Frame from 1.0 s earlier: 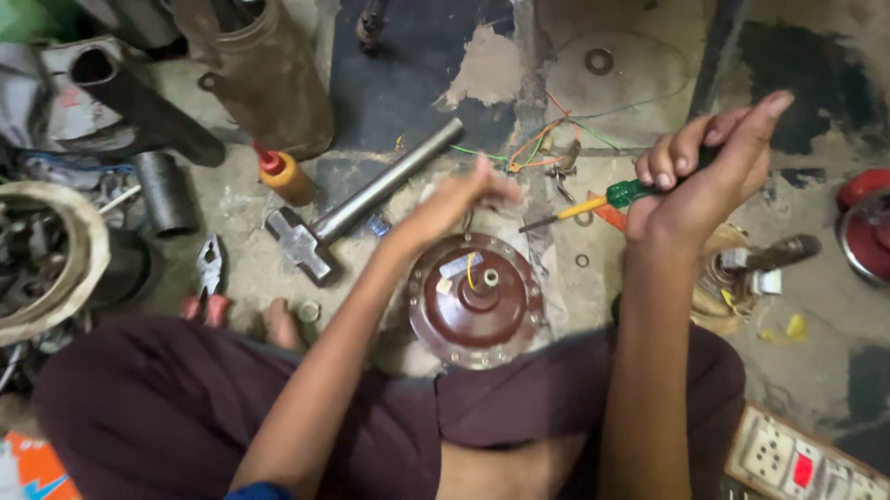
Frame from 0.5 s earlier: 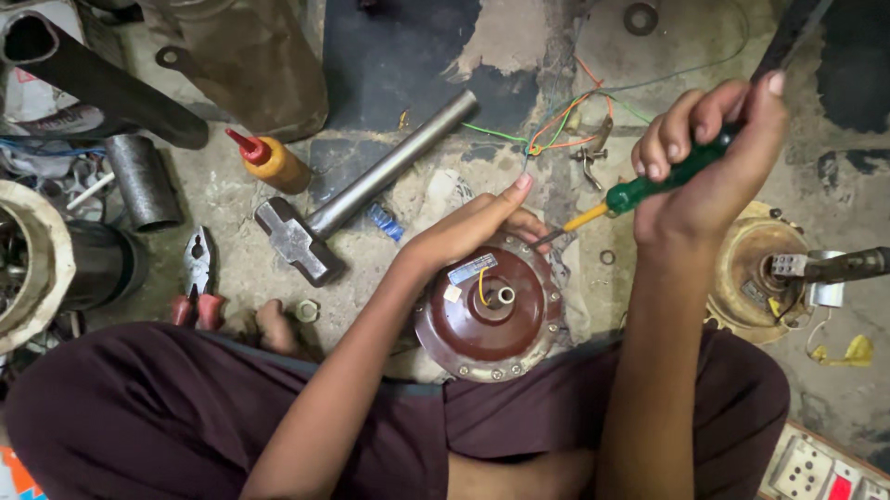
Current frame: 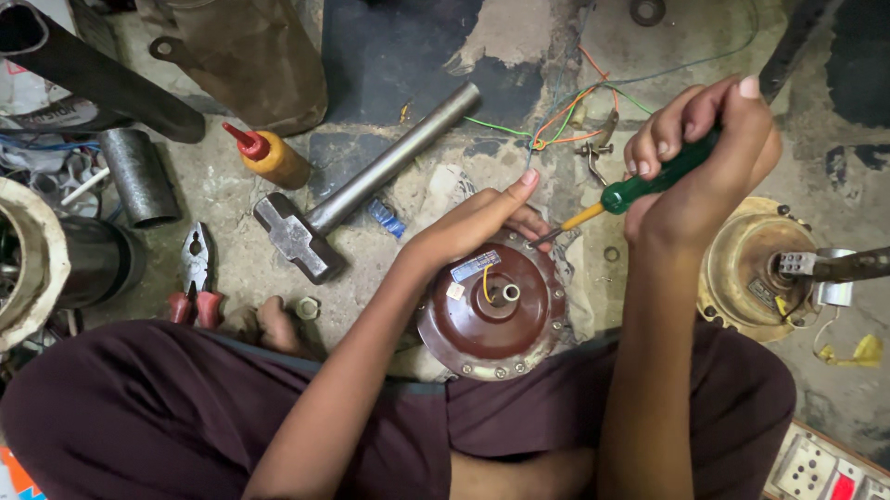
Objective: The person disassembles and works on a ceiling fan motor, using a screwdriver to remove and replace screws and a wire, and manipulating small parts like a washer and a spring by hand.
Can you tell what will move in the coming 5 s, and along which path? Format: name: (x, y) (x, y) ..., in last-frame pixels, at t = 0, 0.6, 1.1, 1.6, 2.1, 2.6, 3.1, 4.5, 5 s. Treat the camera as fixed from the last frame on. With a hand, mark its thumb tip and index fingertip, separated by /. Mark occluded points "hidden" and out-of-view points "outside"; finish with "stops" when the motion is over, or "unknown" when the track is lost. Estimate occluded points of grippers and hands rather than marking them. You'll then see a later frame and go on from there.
green-handled screwdriver: (633, 189) (614, 193) (602, 184) (604, 176) (582, 166) (589, 160) (596, 171) (583, 166) (580, 154)
left hand: (528, 173)/(544, 233) (527, 170)/(544, 240) (531, 182)/(532, 229) (522, 204)/(506, 225) (520, 204)/(516, 209) (537, 211)/(528, 227) (541, 217)/(534, 226) (506, 201)/(516, 215) (504, 208)/(517, 222)
right hand: (759, 90)/(704, 142) (713, 117)/(690, 130) (690, 113)/(656, 121) (648, 72)/(640, 123) (589, 127)/(596, 152) (626, 116)/(634, 98) (639, 133)/(647, 119) (656, 125)/(621, 146) (645, 91)/(606, 154)

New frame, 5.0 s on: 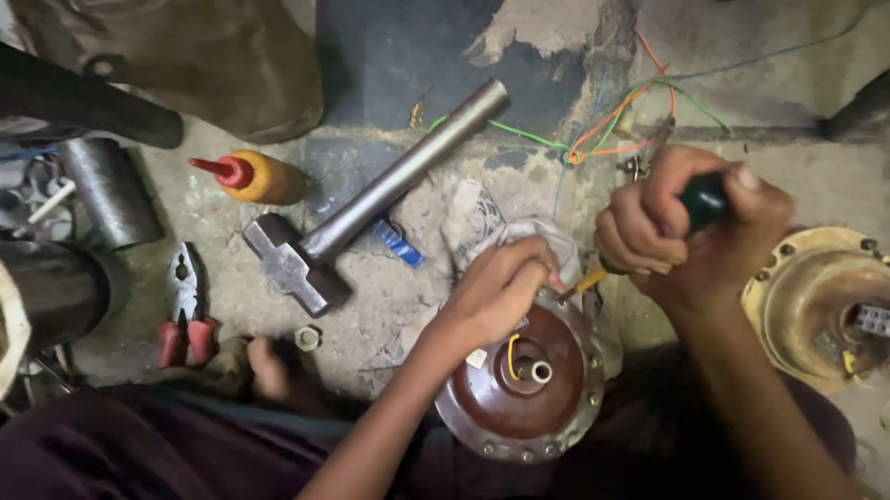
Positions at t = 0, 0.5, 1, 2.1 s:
green-handled screwdriver: (642, 243) (808, 385) outside (739, 450)
maroon ceiling fan motor: (519, 378) (519, 392) (551, 396) (538, 432)
left hand: (534, 273)/(549, 283) (481, 277)/(505, 280) (588, 449)/(544, 329) (576, 485)/(475, 410)
right hand: (746, 178)/(677, 243) outside outside outside/(784, 419)

